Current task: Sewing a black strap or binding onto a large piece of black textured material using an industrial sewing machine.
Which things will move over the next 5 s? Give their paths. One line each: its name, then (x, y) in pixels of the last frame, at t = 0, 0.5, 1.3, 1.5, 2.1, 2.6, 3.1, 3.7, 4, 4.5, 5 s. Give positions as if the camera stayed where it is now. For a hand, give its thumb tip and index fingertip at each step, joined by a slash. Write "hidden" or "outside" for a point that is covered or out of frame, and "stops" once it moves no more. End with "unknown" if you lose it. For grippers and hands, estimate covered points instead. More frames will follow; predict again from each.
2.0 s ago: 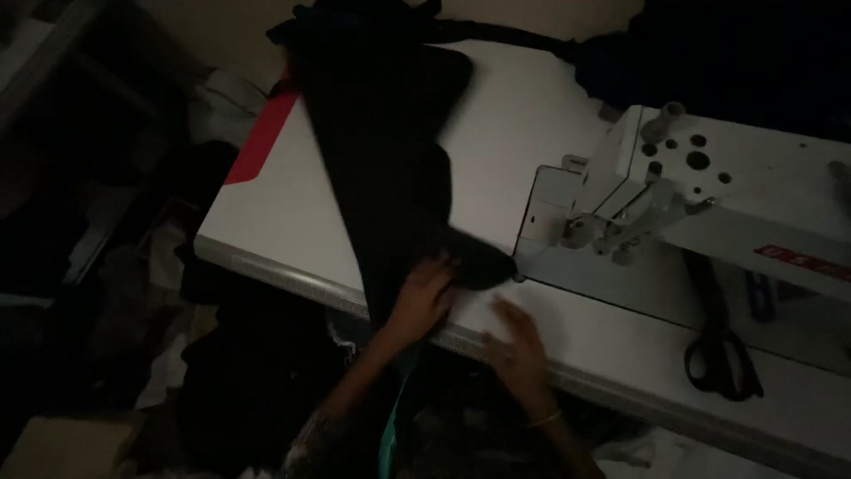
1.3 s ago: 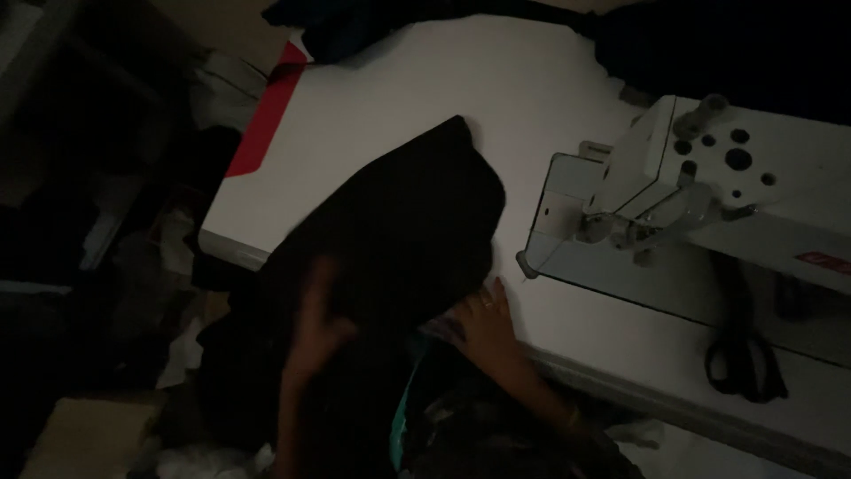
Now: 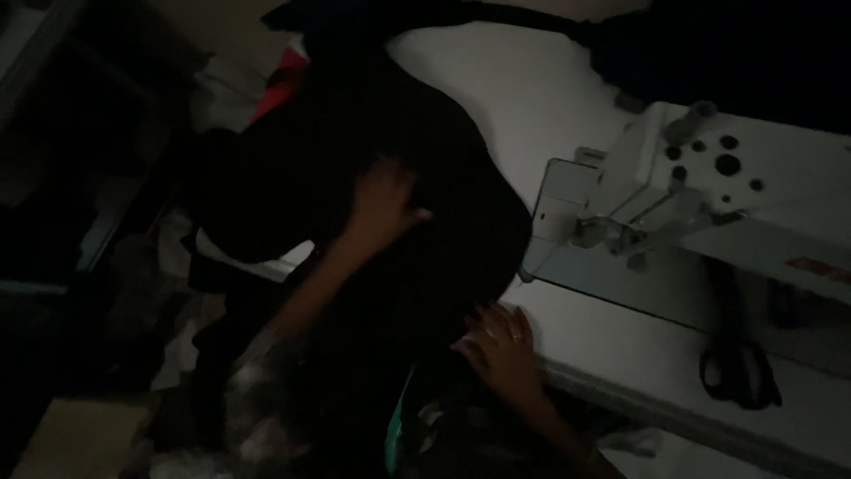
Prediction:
large black textured fabric panel: (379, 213) (413, 216) (419, 226) (419, 203) (397, 266) (360, 246) (393, 279) (457, 317) (461, 340) (450, 342) (446, 354)
left hand: (427, 207)/(412, 172) (476, 213)/(471, 191) (451, 89)/(447, 85) (444, 43)/(448, 48) (480, 352)/(500, 333) (410, 321)/(415, 294) (324, 263)/(326, 242) (428, 315)/(415, 301) (426, 338)/(437, 305) (437, 364)/(430, 319) (437, 401)/(434, 375)
right hand: (462, 346)/(469, 328) (494, 331)/(501, 298) (562, 322)/(575, 305) (554, 317)/(565, 306) (512, 348)/(498, 352) (515, 313)/(575, 268) (523, 306)/(536, 274) (636, 297)/(634, 286) (654, 336)/(631, 317) (639, 337)/(643, 324) (663, 354)/(657, 351)

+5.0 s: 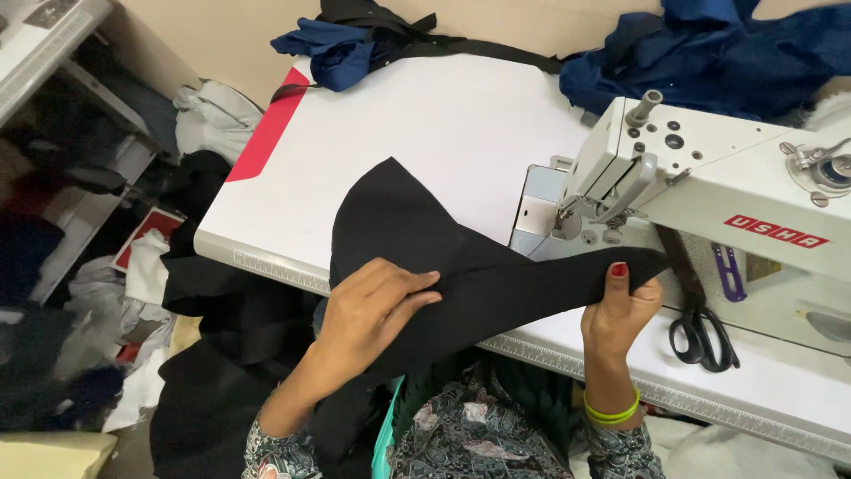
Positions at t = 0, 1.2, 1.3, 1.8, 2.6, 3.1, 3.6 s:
large black textured fabric panel: (439, 279) (388, 275) (392, 267) (402, 256) (402, 259) (411, 251) (383, 224)
black-handled scissors: (694, 306) (685, 309) (688, 306) (668, 387) (590, 377) (579, 401) (663, 397)
left hand: (435, 301)/(431, 275) (492, 261)/(491, 260) (504, 266)/(501, 262) (524, 283)/(524, 276) (515, 299)/(520, 289) (527, 307)/(532, 299) (435, 174)/(416, 157)
right hand: (618, 269)/(614, 271) (687, 319)/(704, 305) (687, 319)/(707, 302) (664, 402)/(663, 410) (582, 420)/(612, 391) (575, 439)/(606, 431) (647, 432)/(658, 442)

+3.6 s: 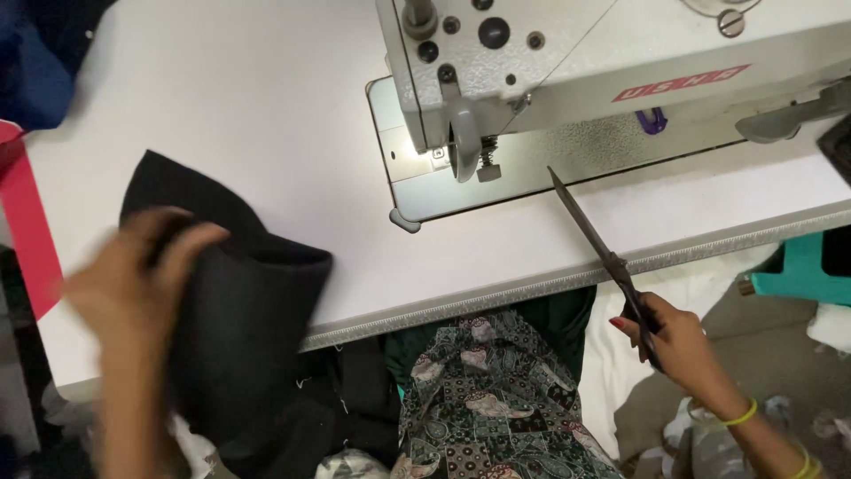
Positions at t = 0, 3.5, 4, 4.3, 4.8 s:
large black textured fabric panel: (233, 299) (204, 113) stops
black-handled scissors: (618, 273) (605, 167) stops
left hand: (229, 236)/(189, 228) (420, 160)/(414, 163) (407, 206)/(399, 209) (404, 206)/(397, 209) (411, 212)/(405, 214)
right hand: (614, 323)/(628, 322) outside (508, 218)/(501, 200) (442, 206)/(426, 191) (428, 208)/(433, 199)

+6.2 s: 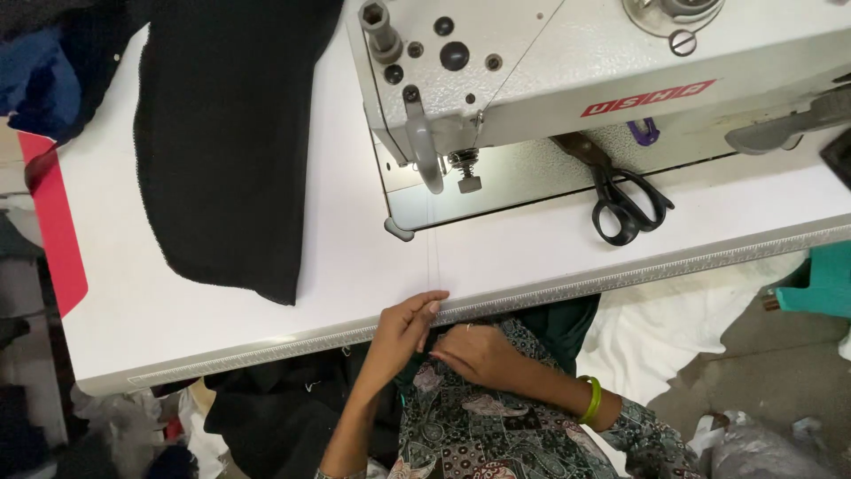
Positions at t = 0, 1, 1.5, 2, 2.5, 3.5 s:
black-handled scissors: (608, 177) (624, 194) (467, 338) (569, 281) (646, 165) (682, 156)
thin sewing thread: (433, 259) (384, 254) (385, 248) (387, 238) (387, 238) (506, 223)
left hand: (435, 304)/(445, 294) (350, 303)/(365, 308) (350, 301)/(364, 308) (338, 295)/(337, 288) (585, 282)/(591, 280) (533, 280)/(545, 264)
right hand: (437, 360)/(440, 351) (632, 234)/(647, 202) (514, 350)/(501, 372) (602, 303)/(586, 317) (642, 197)/(664, 168) (638, 251)/(636, 246)

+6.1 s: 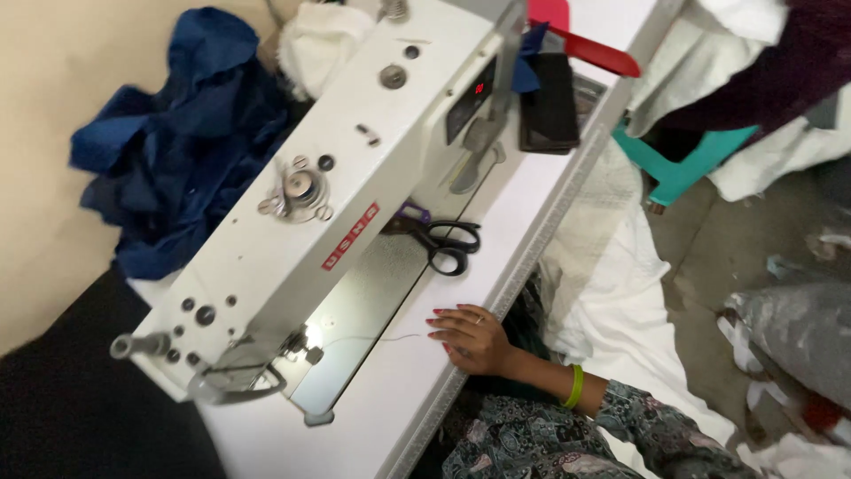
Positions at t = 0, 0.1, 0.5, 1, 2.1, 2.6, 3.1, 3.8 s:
large black textured fabric panel: (86, 406) (107, 414) (216, 457) (221, 457) (207, 415) stops
black strap: hidden hidden outside outside (93, 253) hidden hidden (372, 410)
right hand: (450, 342)/(436, 333) (448, 335)/(434, 327) (439, 330)/(425, 319) (424, 333)/(409, 320) (437, 329)/(424, 319) (424, 342)/(414, 333) (409, 318)/(397, 313) (397, 337)/(380, 337)

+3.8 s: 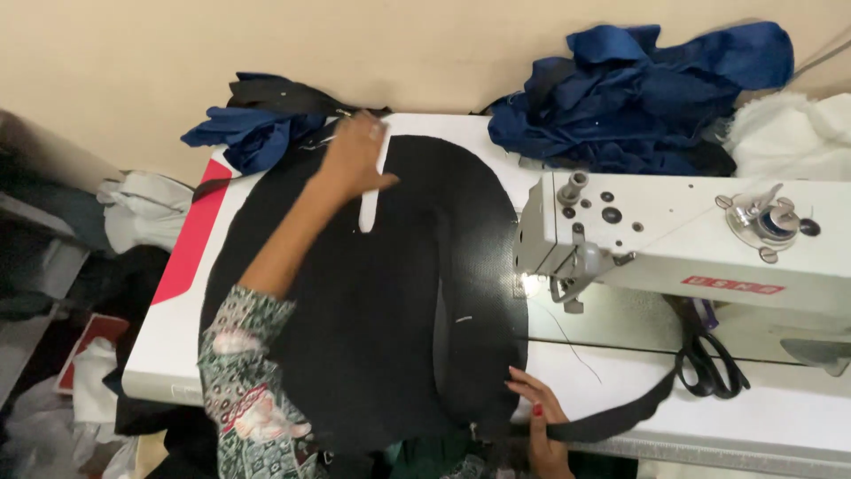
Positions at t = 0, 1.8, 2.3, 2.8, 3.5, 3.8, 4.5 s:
large black textured fabric panel: (366, 293) (366, 293) (368, 289) (363, 260) (340, 271) stops
black strap: (492, 432) hidden (522, 414) (637, 475) (438, 446) (432, 423) (443, 407)
bunch of black straps: (282, 96) (654, 36) (563, 94) (563, 94) (563, 94) (563, 94) hidden
left hand: (396, 186)/(387, 136) (681, 114)/(754, 31) (445, 264)/(434, 214) (429, 267)/(409, 226) (446, 409)/(458, 372) (403, 340)/(378, 297) (439, 338)/(428, 306)

